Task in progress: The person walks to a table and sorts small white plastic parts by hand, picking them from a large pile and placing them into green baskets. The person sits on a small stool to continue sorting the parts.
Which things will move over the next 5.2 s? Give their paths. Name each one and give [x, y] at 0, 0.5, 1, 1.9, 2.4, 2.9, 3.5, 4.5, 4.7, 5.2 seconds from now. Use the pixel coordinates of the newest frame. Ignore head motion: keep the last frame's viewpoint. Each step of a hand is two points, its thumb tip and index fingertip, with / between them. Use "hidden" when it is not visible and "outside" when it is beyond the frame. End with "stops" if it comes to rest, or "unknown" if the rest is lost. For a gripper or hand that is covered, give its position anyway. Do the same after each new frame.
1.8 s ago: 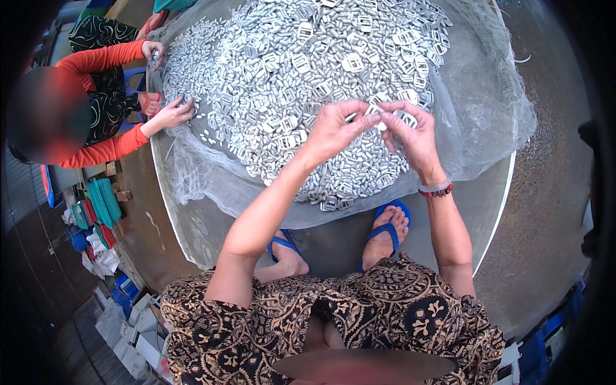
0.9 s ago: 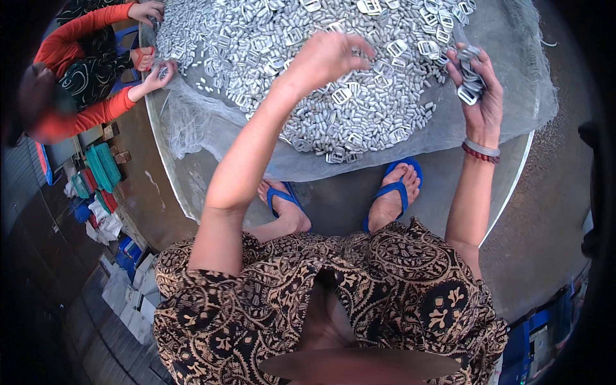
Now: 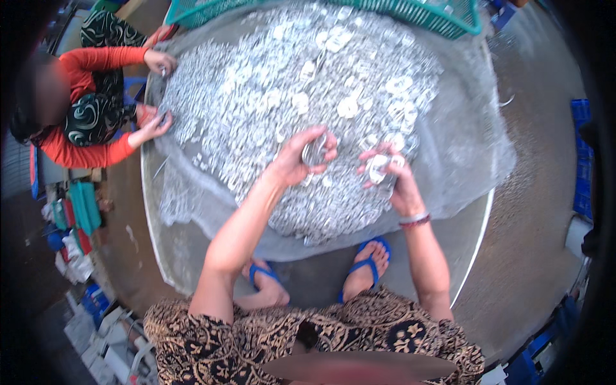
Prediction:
handful of silver-white buckles: [381, 167] [403, 153] hidden hidden hidden hidden hidden hidden hidden hidden
handful of silver-white buckles: hidden hidden hidden hidden [333, 226] [311, 234] [318, 200] [293, 206] [303, 222] [306, 239]
left hand: [325, 127]/[333, 137] [396, 174]/[410, 152] [236, 191]/[250, 183] [294, 220]/[311, 216] [289, 141]/[304, 132] [242, 172]/[250, 177] [253, 182]/[261, 188] [269, 199]/[280, 193] [287, 220]/[297, 212] [300, 233]/[304, 230]
right hand: [383, 165]/[377, 149] [402, 143]/[384, 132] unknown

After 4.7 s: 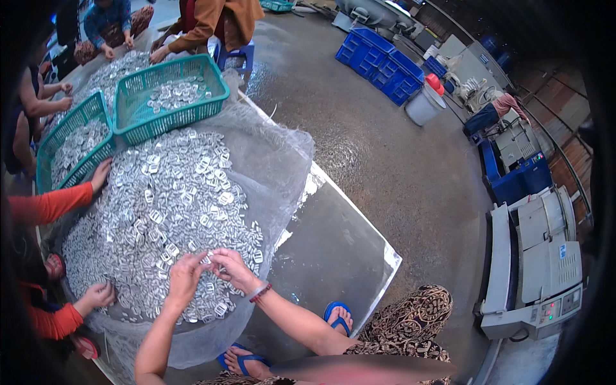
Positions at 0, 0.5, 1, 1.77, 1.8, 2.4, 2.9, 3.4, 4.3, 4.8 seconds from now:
handful of silver-white buckles: [212, 262] [219, 264] [238, 261] [229, 285] [228, 286] [254, 250] [246, 286] [235, 293] [237, 283] [219, 262]
handful of silver-white buckles: hidden hidden hidden [191, 262] [189, 266] [206, 271] [204, 264] [186, 271] [208, 273] hidden
left hand: [201, 266]/[202, 257] [210, 260]/[209, 255] [198, 260]/[194, 251] [194, 258]/[200, 256] [192, 258]/[198, 259] [208, 283]/[206, 277] [205, 270]/[200, 265] [180, 258]/[194, 266] [214, 279]/[207, 272] [213, 279]/[208, 265]
right hand: [209, 261]/[208, 262] [219, 253]/[218, 259] [239, 255]/[238, 260] [229, 290]/[230, 283] [228, 290]/[230, 285] [251, 257]/[256, 247] [240, 279]/[241, 278] [236, 296]/[235, 288] [236, 271]/[231, 279] [223, 242]/[212, 245]

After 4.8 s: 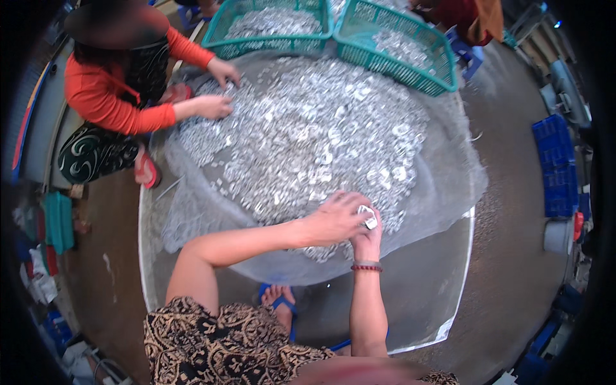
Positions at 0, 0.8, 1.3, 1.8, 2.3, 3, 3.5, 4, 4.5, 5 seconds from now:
handful of silver-white buckles: hidden hidden hidden hidden [320, 179] [331, 195] [360, 211] [390, 227] [345, 198] [362, 190]
left hand: [358, 228]/[367, 215] [312, 175]/[309, 173] [304, 183]/[305, 184] [328, 217]/[332, 212] [329, 192]/[327, 185] [339, 187]/[345, 191] [337, 190]/[334, 185] [403, 210]/[401, 216] [342, 215]/[345, 207] [359, 209]/[359, 202]
right hand: [378, 204]/[368, 197] [305, 238]/[303, 223] [335, 217]/[315, 209] [358, 216]/[359, 211] [354, 202]/[363, 195] [368, 223]/[366, 214] [401, 212]/[392, 214] [408, 231]/[407, 223] [385, 216]/[379, 215] [384, 228]/[376, 213]

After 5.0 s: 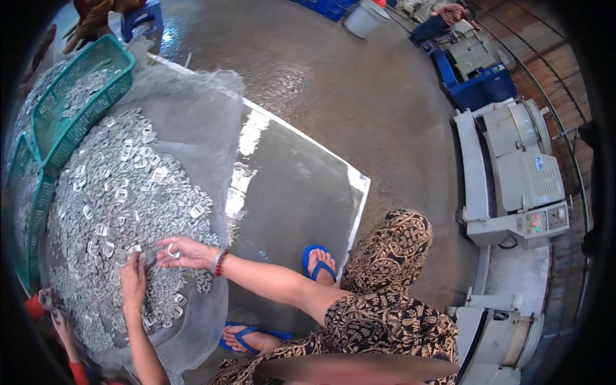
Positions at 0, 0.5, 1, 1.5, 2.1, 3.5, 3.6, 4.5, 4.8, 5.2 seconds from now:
handful of silver-white buckles: [136, 252] [160, 289] hidden hidden hidden hidden hidden hidden hidden hidden
handful of silver-white buckles: hidden hidden hidden hidden [185, 251] [211, 255] [206, 259] [202, 268] [193, 261] [183, 254]
left hand: [148, 263]/[146, 256] [148, 287]/[146, 285] [172, 321]/[161, 310] [119, 302]/[114, 294] [161, 292]/[160, 283] [150, 268]/[158, 280] [153, 267]/[156, 277] [155, 261]/[154, 262] [128, 276]/[125, 258] [171, 295]/[166, 286]
right hand: [170, 250]/[161, 245] [159, 280]/[154, 279] [180, 291]/[170, 291] [54, 178]/[53, 183] [183, 256]/[181, 247] [217, 270]/[211, 262] [212, 272]/[207, 265] [201, 284]/[196, 271] [163, 266]/[157, 260] [166, 247]/[170, 243]

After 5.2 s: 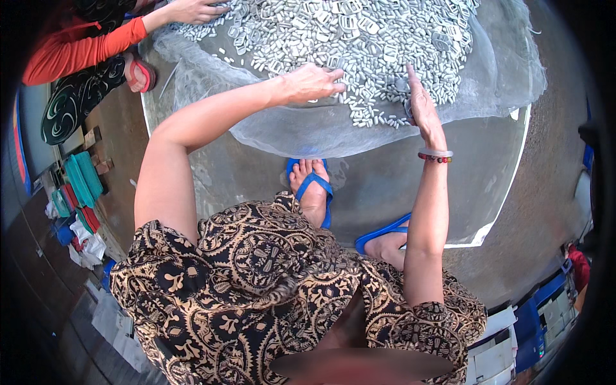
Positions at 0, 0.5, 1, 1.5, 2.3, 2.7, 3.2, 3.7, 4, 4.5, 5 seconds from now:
handful of silver-white buckles: [407, 101] [422, 89] [421, 61] [410, 87] [419, 63] [423, 52] [432, 53] [440, 55] [487, 87] [474, 54] [495, 54]
left hand: [328, 96]/[338, 86] [381, 45]/[379, 47] [366, 51]/[357, 42] [337, 83]/[348, 76] [424, 13]/[430, 15] [415, 49]/[425, 45] [427, 56]/[418, 52] [438, 47]/[433, 37] [369, 84]/[375, 78] [354, 33]/[349, 43] [277, 143]/[267, 130]
right hand: [413, 77]/[405, 75] [425, 75]/[416, 71] [408, 53]/[414, 64] [409, 70]/[412, 79] [432, 56]/[422, 50] [419, 52]/[413, 40] [441, 54]/[434, 44] [444, 50]/[439, 40] [493, 66]/[488, 68] [468, 41]/[472, 37] [499, 41]/[489, 26]

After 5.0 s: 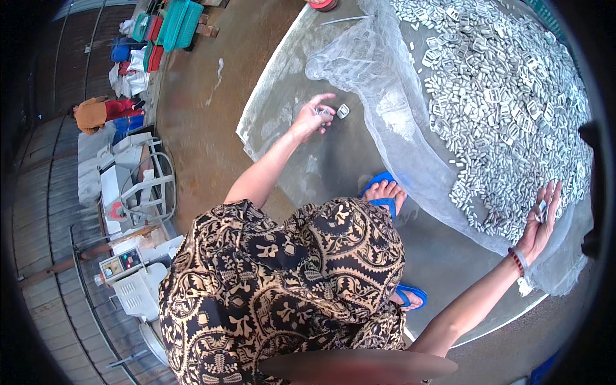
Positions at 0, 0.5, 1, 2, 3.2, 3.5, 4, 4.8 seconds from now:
handful of silver-white buckles: [541, 211] [512, 242] [505, 211] [494, 177] [472, 159] [479, 164] [445, 168] [573, 166]
silver-white buckle: [343, 112] [346, 108] [509, 194] hidden hidden hidden hidden hidden
left hand: [332, 116]/[334, 102] [354, 113]/[349, 109] [516, 201]/[516, 192] [487, 171]/[495, 168] [472, 152]/[479, 148] [479, 156]/[482, 152] [492, 117]/[496, 109] [465, 101]/[481, 89]
right hand: [553, 203]/[555, 188] [526, 229]/[530, 214] [518, 195]/[515, 185] [497, 179]/[495, 171] [478, 158]/[474, 153] [483, 161]/[480, 156] [452, 167]/[449, 163] [576, 184]/[574, 155]

